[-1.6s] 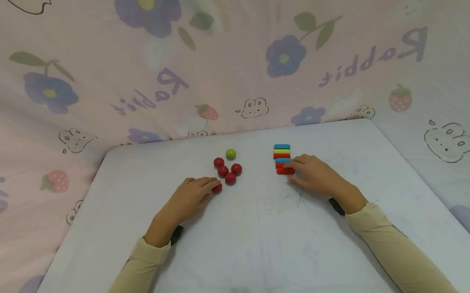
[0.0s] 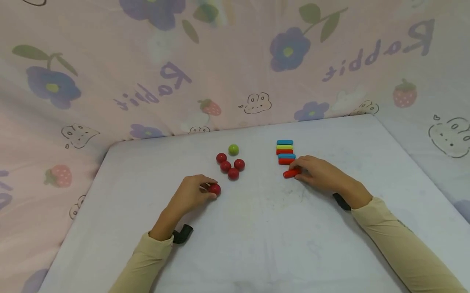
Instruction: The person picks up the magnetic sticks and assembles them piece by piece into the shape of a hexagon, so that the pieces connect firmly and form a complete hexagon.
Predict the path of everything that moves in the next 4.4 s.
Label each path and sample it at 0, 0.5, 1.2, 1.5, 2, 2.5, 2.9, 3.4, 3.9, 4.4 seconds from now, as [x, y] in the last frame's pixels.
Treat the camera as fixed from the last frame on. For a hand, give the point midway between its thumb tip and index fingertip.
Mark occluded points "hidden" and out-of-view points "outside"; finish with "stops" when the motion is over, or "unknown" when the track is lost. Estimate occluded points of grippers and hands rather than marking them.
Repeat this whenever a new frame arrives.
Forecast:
red magnetic stick: [292, 173] [292, 173] [292, 174] [281, 176] [256, 183] [236, 184] [231, 189] stops
right hand: [297, 176] [296, 176] [296, 176] [285, 178] [259, 186] [238, 186] [233, 192] stops

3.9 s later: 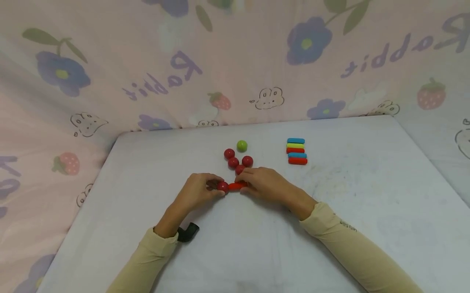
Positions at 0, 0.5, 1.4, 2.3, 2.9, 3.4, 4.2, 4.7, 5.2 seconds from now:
red magnetic ball: [240, 169] [240, 169] [240, 169] [240, 169] [240, 169] [240, 169] [240, 170] [241, 170] [253, 171]
right hand: [241, 190] [242, 189] [242, 189] [243, 189] [243, 188] [241, 188] [240, 171] [241, 172] [253, 176]

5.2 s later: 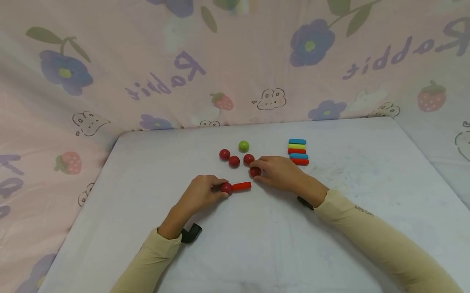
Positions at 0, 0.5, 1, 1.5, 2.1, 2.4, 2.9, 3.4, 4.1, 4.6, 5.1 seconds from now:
red magnetic ball: [255, 172] [258, 175] [261, 179] [262, 182] [262, 183] [263, 184] [263, 184] [260, 187] stops
right hand: [255, 176] [258, 179] [260, 182] [261, 186] [261, 187] [262, 188] [262, 187] [259, 192] stops

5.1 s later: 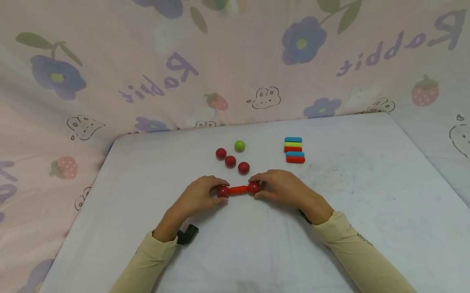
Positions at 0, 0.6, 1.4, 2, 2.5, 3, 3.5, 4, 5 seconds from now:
red magnetic stick: [239, 190] [234, 195] [233, 196] [230, 195] stops
red magnetic ball: [254, 188] [249, 194] [248, 194] [245, 195] stops
red magnetic stick: [295, 160] [295, 160] [295, 160] [295, 160] [295, 160] [295, 160] [295, 160] [296, 160] [298, 169]
right hand: [255, 192] [249, 198] [249, 199] [250, 198] [249, 198] [258, 192] [300, 167] [304, 165] [303, 173]

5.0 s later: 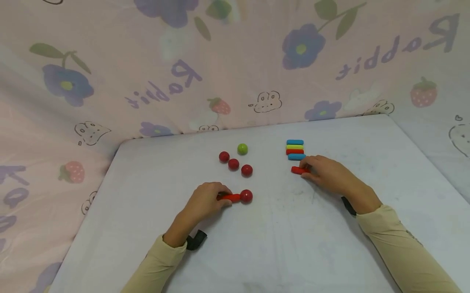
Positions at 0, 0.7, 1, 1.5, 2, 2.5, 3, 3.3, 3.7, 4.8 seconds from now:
red magnetic stick: [300, 170] [299, 173] [300, 172] [297, 173] [274, 190] [270, 191] [263, 194] [261, 195] stops
left hand: [233, 201] [232, 202] [232, 202] [233, 202] [233, 201] [233, 201] [232, 201] [233, 201] [233, 202] [248, 202]
right hand: [305, 174] [304, 176] [305, 176] [301, 177] [278, 193] [272, 195] [266, 198] [263, 198] stops

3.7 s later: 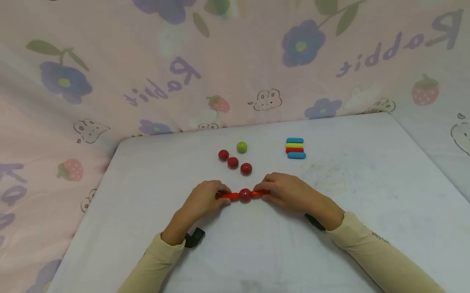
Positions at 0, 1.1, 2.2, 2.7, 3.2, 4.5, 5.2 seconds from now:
red magnetic ball: [246, 168] [246, 168] [246, 168] [246, 168] [247, 171] [253, 172] [270, 184]
left hand: [232, 200] [246, 201] [245, 201] [244, 201] [246, 201] [245, 199] [243, 196]
right hand: [262, 197] [260, 200] [265, 172] [259, 165] [250, 173] [254, 175] [271, 188]

